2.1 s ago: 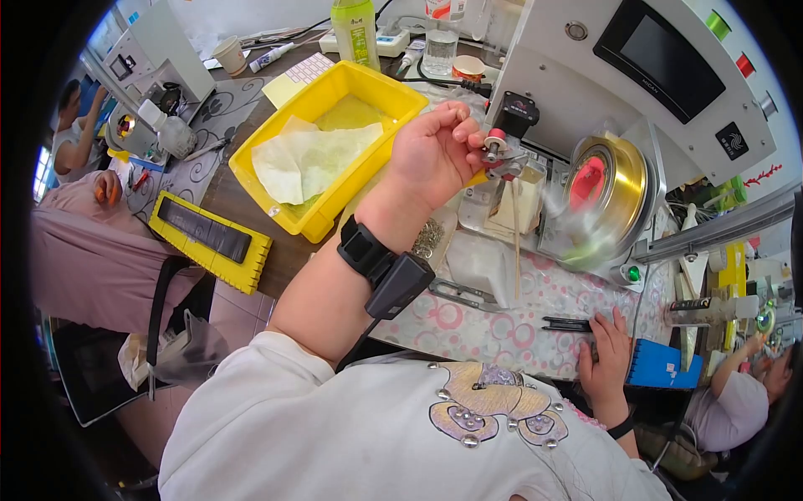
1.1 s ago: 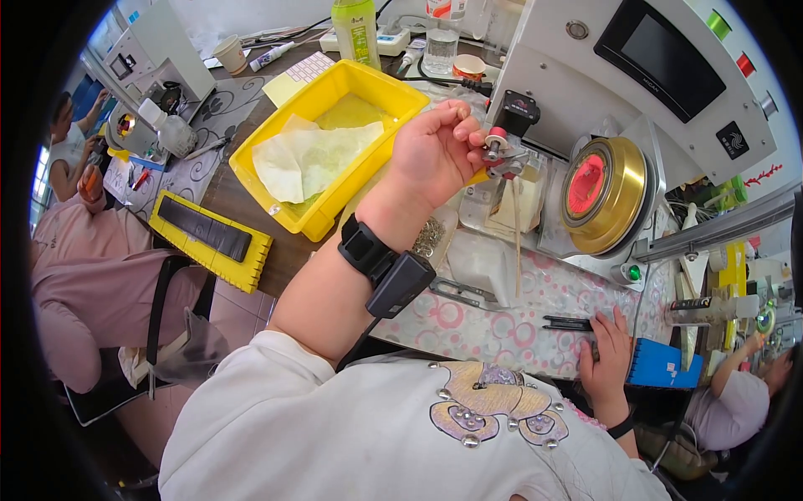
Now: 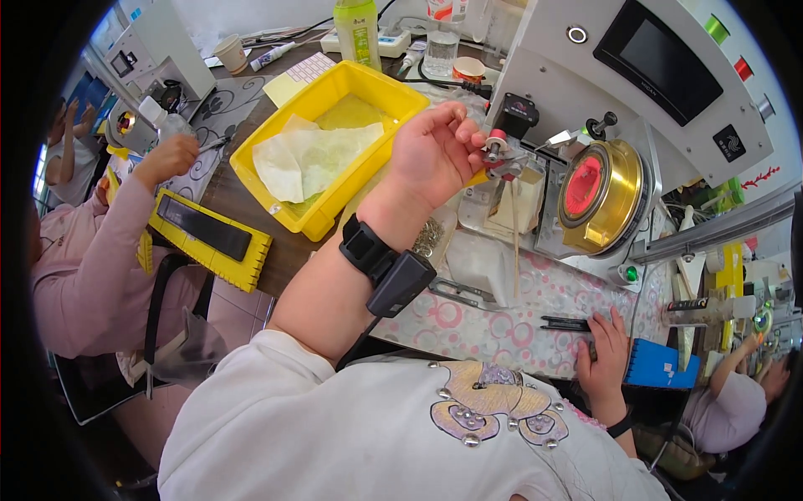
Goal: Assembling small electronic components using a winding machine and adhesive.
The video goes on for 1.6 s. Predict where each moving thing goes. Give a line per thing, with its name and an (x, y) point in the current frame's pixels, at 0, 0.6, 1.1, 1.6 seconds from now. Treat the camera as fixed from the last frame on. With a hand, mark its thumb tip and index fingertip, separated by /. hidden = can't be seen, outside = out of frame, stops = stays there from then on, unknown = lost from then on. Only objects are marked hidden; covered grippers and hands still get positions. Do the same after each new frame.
left hand: (448, 106)/(457, 112) (475, 127)/(484, 112) (480, 145)/(475, 140) (519, 210)/(526, 206)

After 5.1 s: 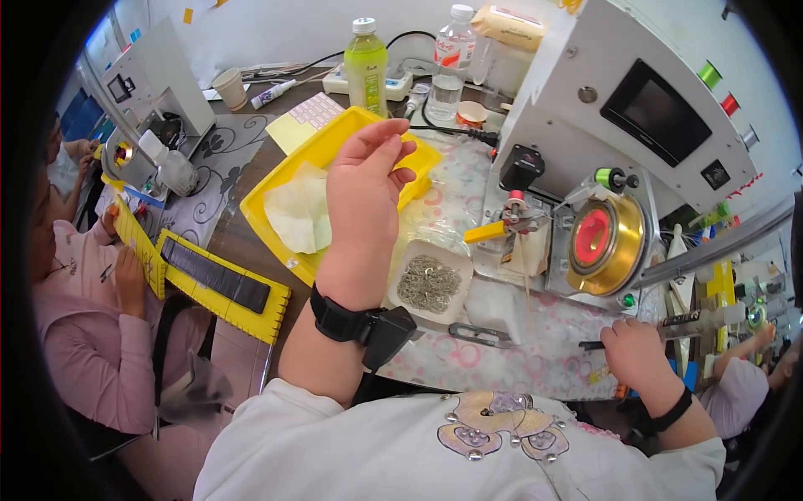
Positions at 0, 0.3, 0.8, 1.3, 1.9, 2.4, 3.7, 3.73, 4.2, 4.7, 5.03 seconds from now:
black thread snips: (597, 344) (588, 330) (596, 332) (604, 333) stops
small white glue bottle with blue nozzle: (734, 313) (734, 313) (734, 313) (734, 313) (734, 313) (734, 313) (697, 263) (693, 257) (682, 239) stops
left hand: (386, 133)/(379, 113) (347, 136)/(360, 120) (487, 233)/(486, 216) (492, 239)/(478, 221) (531, 210)/(530, 205) (505, 229)/(512, 228) (517, 235)/(526, 233) (518, 237)/(527, 235) stops
right hand: (608, 350)/(611, 344) (589, 334)/(593, 316) (538, 233)/(528, 238) (545, 210)/(542, 213) (540, 211)/(538, 215) (514, 307)/(509, 303) (733, 305)/(725, 235) (732, 305)/(723, 236) (719, 269)/(706, 215) (713, 250)/(706, 205) (717, 251)/(701, 204)

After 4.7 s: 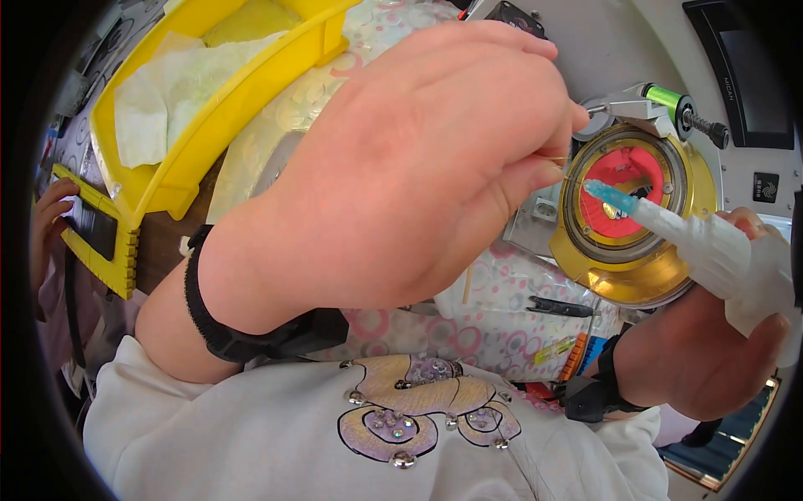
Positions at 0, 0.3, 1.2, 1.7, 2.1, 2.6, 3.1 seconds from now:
black thread snips: (561, 307) (561, 307) (561, 307) (551, 301) (689, 402) (700, 297) (675, 278)
small white glue bottle with blue nozzle: (738, 266) (743, 283) (726, 334) (715, 342) hidden hidden hidden
small metal piece with wound thread: (565, 164) (557, 164) hidden hidden (527, 170) (545, 176) (550, 176)
left hand: (504, 154)/(533, 157) (501, 160)/(533, 164) (468, 119)/(475, 128) (488, 132)/(509, 134) (508, 160)/(515, 158) (493, 163)/(521, 161) (497, 160)/(527, 159)
right hand: (771, 325)/(778, 247) (778, 336)/(783, 251) (727, 328)/(729, 333) (564, 315)/(562, 301) (684, 424)/(710, 397) (683, 374)/(729, 308) (652, 371)/(720, 336)

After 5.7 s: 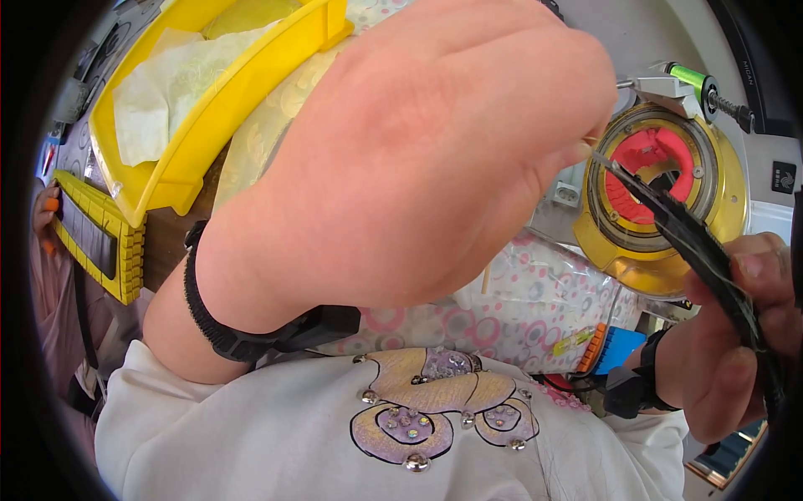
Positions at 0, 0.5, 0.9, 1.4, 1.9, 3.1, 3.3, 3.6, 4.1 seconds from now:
black thread snips: (693, 244) (696, 250) (699, 410) (564, 315) stops
small metal piece with wound thread: hidden hidden hidden hidden hidden (713, 364) (701, 370) (678, 373) (659, 350)

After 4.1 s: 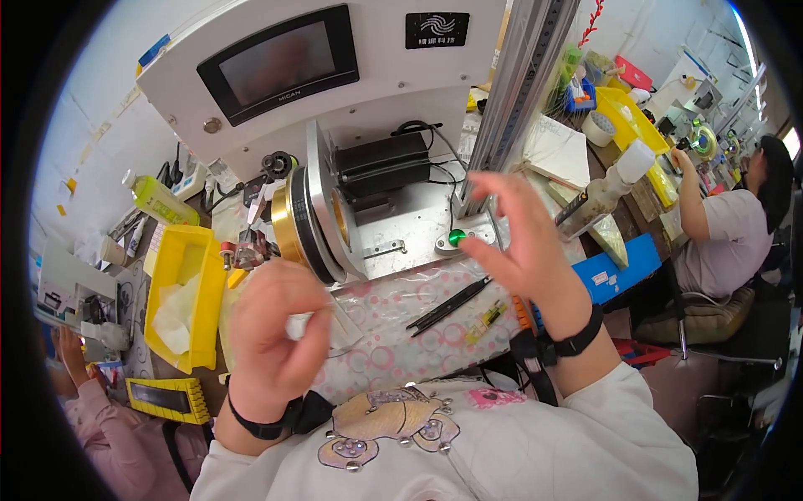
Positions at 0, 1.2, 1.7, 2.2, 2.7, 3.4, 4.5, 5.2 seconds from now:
small metal piece with wound thread: (333, 307) (360, 399) (597, 309) (640, 281) (639, 270) (647, 264) hidden hidden
left hand: (322, 316)/(320, 309) (328, 394)/(342, 408) (428, 361)/(459, 313) (496, 343)/(533, 314) (499, 334)/(532, 304) stops
right hand: (461, 252)/(467, 189) (389, 416)/(386, 400) (596, 350)/(594, 349) (644, 282)/(640, 287) (638, 271)/(635, 276) (651, 263)/(646, 267) (662, 321)/(659, 321) (595, 318)/(614, 300)

